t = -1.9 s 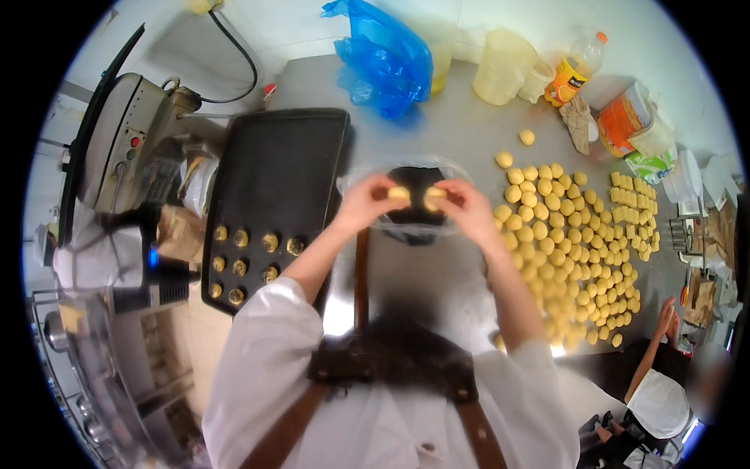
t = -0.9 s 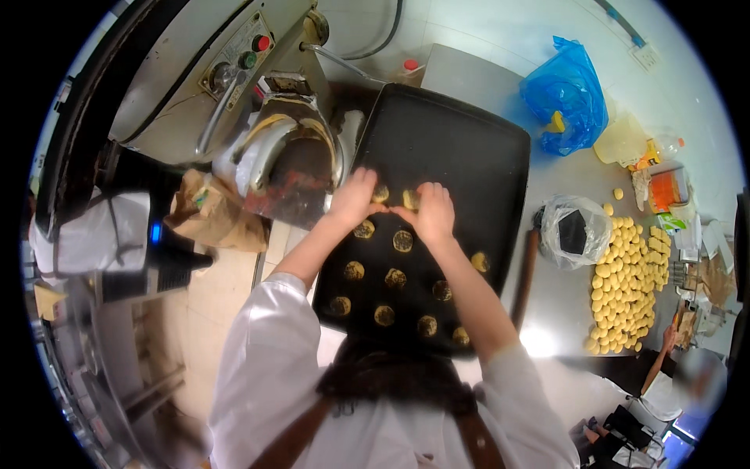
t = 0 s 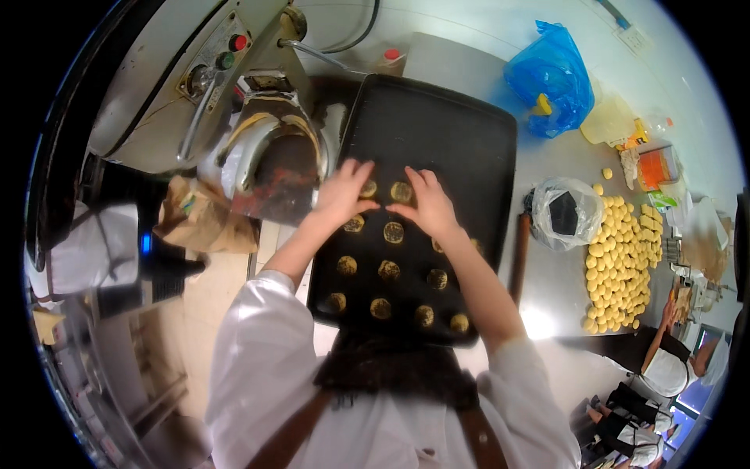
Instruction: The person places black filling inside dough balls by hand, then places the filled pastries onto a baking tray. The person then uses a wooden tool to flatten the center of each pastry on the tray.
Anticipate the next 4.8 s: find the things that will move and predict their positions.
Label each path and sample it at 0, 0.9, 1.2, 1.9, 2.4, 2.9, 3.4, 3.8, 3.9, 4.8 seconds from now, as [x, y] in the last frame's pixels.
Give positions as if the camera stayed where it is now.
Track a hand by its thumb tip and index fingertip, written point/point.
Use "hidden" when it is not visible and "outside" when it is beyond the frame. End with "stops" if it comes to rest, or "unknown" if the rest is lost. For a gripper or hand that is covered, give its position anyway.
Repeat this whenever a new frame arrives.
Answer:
yellow dough ball: [598, 189] [598, 189] [598, 189] [601, 183] [572, 220] [560, 210] [557, 212] [533, 250] [495, 244] [444, 201]
yellow dough ball: [593, 227] [593, 227] [596, 232] [626, 284] [615, 249] [577, 214] [570, 217] [570, 241] [531, 234] [475, 204]
left hand: [373, 200]/[369, 166] [576, 303]/[578, 291] [597, 272]/[597, 266] [602, 186]/[598, 175] [574, 220]/[565, 209] [558, 214]/[562, 200] [551, 213]/[553, 204] [530, 263]/[532, 226] [496, 257]/[499, 225] [443, 215]/[445, 189]
right hand: [398, 204]/[409, 174] [574, 235]/[575, 232] [603, 232]/[598, 227] [625, 288]/[625, 272] [614, 258]/[610, 236] [572, 221]/[577, 208] [568, 221]/[567, 208] [558, 251]/[557, 218] [516, 243]/[521, 216] [469, 210]/[477, 186]

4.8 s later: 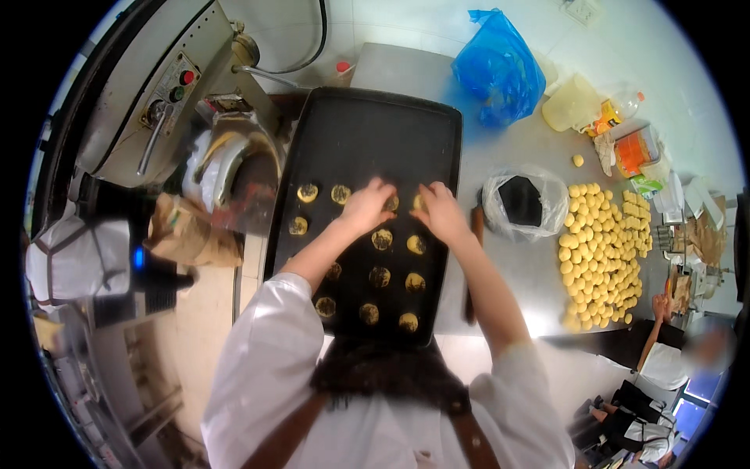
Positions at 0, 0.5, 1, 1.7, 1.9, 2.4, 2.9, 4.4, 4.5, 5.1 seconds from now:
yellow dough ball: [562, 257] [562, 257] [562, 257] [549, 256] [543, 253] [524, 206] [515, 207] [327, 156] [316, 157] [316, 157]
yellow dough ball: hidden hidden [550, 251] [595, 307] [597, 287] [548, 215] [539, 210] [356, 159] [348, 159] [348, 159]
left hand: [391, 216]/[391, 190] [429, 222]/[424, 196] [544, 273]/[542, 265] [543, 262]/[551, 249] [538, 261]/[546, 246] [521, 210]/[519, 196] [509, 210]/[505, 196] [329, 171]/[322, 139] [328, 170]/[318, 136] [508, 262]/[505, 249]
right hand: [417, 209]/[423, 184] [542, 260]/[546, 256] [555, 241]/[557, 232] [602, 305]/[596, 297] [598, 295]/[598, 278] [552, 221]/[550, 213] [543, 218]/[540, 200] [351, 170]/[373, 141] [362, 174]/[382, 146] [534, 300]/[536, 287]

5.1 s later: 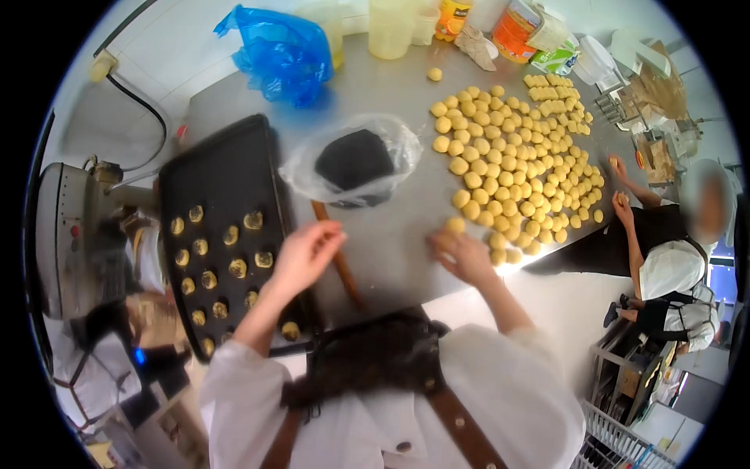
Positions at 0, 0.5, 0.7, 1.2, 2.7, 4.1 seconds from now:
yellow dough ball: [455, 225] [453, 228] [441, 224] [342, 158] [237, 196] [241, 190]
yellow dough ball: [443, 249] [503, 260] [496, 245] [378, 146] [258, 185] [261, 178]
yellow dough ball: [461, 198] [461, 198] [461, 198] hidden hidden [546, 210]
left hand: [339, 240]/[336, 227] [453, 238]/[446, 219] [445, 233]/[436, 217] [350, 166]/[336, 147] [242, 206]/[240, 186] [459, 226]/[463, 200]
right hand: [442, 253]/[436, 238] [502, 259]/[499, 248] [497, 247]/[491, 235] [381, 154]/[378, 137] [263, 193]/[256, 176] [538, 216]/[541, 202]

